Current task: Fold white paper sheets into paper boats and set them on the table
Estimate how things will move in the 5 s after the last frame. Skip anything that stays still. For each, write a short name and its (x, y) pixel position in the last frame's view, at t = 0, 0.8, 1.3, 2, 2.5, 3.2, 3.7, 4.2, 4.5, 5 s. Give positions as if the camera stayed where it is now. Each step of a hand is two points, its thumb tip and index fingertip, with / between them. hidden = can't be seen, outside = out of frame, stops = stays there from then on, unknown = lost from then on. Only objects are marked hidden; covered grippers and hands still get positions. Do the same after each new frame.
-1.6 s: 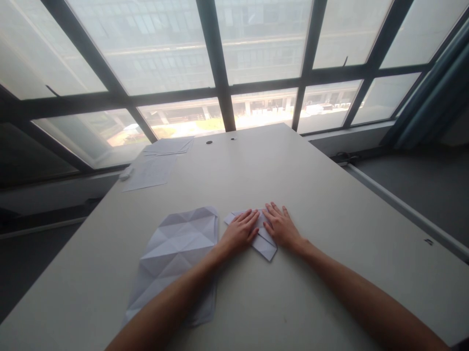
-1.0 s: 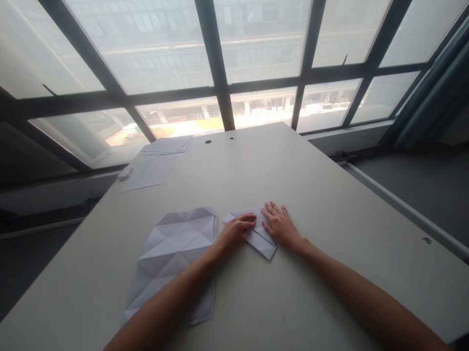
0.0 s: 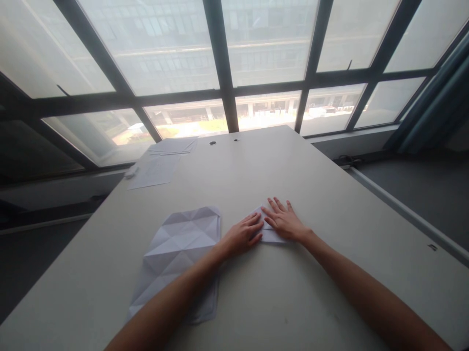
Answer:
left hand: (261, 235)/(268, 224) (265, 245)/(267, 222) (266, 244)/(269, 220) (259, 231)/(266, 224) (250, 222)/(259, 219) (270, 244)/(272, 219) (269, 242)/(271, 218) stops
right hand: (266, 218)/(262, 207) (282, 228)/(275, 213) (277, 237)/(268, 219) (279, 228)/(271, 221) (285, 220)/(278, 206) (264, 238)/(264, 216) (266, 236)/(266, 215) (268, 232)/(270, 212) (274, 225)/(279, 208) (273, 228)/(270, 209)

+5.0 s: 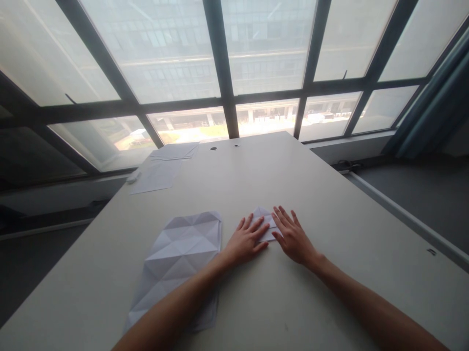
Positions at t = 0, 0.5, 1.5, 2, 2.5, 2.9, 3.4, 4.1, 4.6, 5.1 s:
left hand: (268, 245)/(270, 224) (268, 244)/(266, 219) (259, 230)/(253, 214) (261, 234)/(258, 217) (262, 236)/(260, 217) (262, 236)/(261, 218) (259, 229)/(259, 227) (251, 221)/(252, 218) (268, 244)/(269, 224) (268, 244)/(267, 222)
right hand: (273, 233)/(271, 214) (268, 242)/(268, 221) (279, 226)/(279, 212) (280, 227)/(279, 213) (278, 233)/(277, 215) (278, 233)/(277, 215) (281, 225)/(279, 224) (287, 215)/(289, 209) (284, 221)/(284, 210) (267, 238)/(263, 222)

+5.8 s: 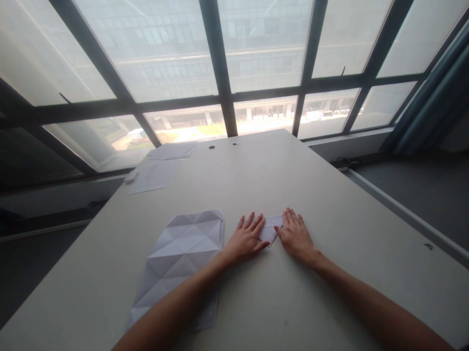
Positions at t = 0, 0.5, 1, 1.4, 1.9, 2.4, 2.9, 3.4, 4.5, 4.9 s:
left hand: (269, 244)/(266, 220) (270, 244)/(269, 219) (269, 243)/(263, 217) (262, 232)/(256, 213) (259, 229)/(247, 211) (265, 232)/(266, 212) (269, 239)/(267, 220) (268, 238)/(267, 220) (268, 237)/(267, 220) (264, 232)/(262, 219)
right hand: (275, 227)/(284, 212) (269, 234)/(265, 216) (266, 237)/(265, 218) (269, 233)/(268, 217) (273, 229)/(273, 214) (273, 229)/(273, 213) (273, 228)/(277, 211) (281, 219)/(283, 205) (283, 218)/(278, 210) (282, 217)/(279, 222)

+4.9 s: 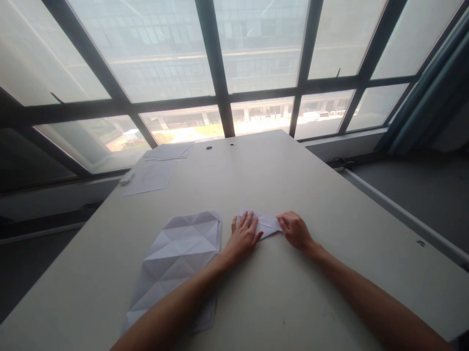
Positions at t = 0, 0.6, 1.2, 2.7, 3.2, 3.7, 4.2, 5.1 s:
small folded white paper: (265, 225) (259, 231) (262, 232) (262, 234) (263, 224) (265, 216) (268, 215) (269, 217)
left hand: (261, 233)/(259, 220) (258, 227)/(258, 217) (262, 236)/(262, 221) (263, 233)/(266, 226) (256, 227)/(263, 217) (264, 235)/(267, 218) (266, 236)/(266, 212) (253, 226)/(261, 212)
right hand: (279, 218)/(276, 222) (272, 234)/(267, 237) (272, 232)/(264, 225) (273, 227)/(265, 222) (274, 226)/(264, 223) (271, 229)/(262, 218) (268, 229)/(263, 218) (285, 216)/(276, 210)

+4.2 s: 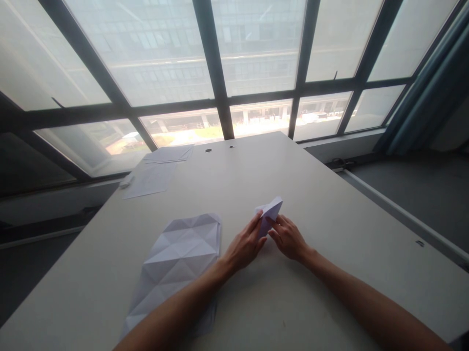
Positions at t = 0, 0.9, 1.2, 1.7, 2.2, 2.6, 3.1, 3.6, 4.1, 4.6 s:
small folded white paper: (267, 216) (269, 219) (266, 216) (262, 228) (265, 228) (261, 237) (268, 225) (267, 226) (266, 223) (265, 229)
left hand: (265, 237)/(265, 213) (253, 228)/(260, 214) (245, 216)/(251, 216) (255, 222)/(254, 212) (257, 226)/(260, 218) (252, 219)/(255, 229) (264, 232)/(266, 219) (268, 238)/(270, 240) (267, 237)/(269, 239) (267, 234)/(265, 231)
right hand: (268, 231)/(263, 219) (284, 217)/(275, 212) (280, 221)/(272, 211) (276, 233)/(267, 229) (274, 223)/(274, 209) (271, 229)/(269, 212) (279, 219)/(279, 206) (274, 225)/(276, 207) (270, 234)/(279, 202) (271, 233)/(278, 203)

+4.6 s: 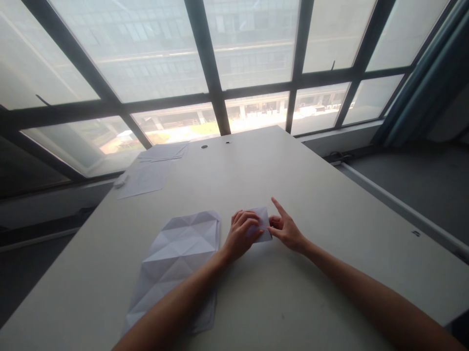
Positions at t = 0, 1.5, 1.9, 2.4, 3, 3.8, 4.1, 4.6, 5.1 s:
small folded white paper: (260, 225) (263, 207) (270, 223) (277, 231) (264, 242) (264, 248) (264, 248) (265, 250) (265, 245)
left hand: (262, 230)/(260, 228) (252, 217)/(248, 205) (256, 228)/(262, 224) (253, 229)/(264, 226) (261, 232)/(260, 227) (261, 229)/(262, 232) (258, 225)/(257, 230) (260, 228)/(259, 232) (260, 227)/(262, 220)
right hand: (267, 229)/(273, 199) (274, 217)/(281, 195) (275, 216)/(280, 198) (279, 217)/(277, 213) (271, 224)/(269, 224) (265, 228)/(268, 226) (265, 228)/(268, 227) (264, 230)/(270, 227) (269, 222)/(265, 216)

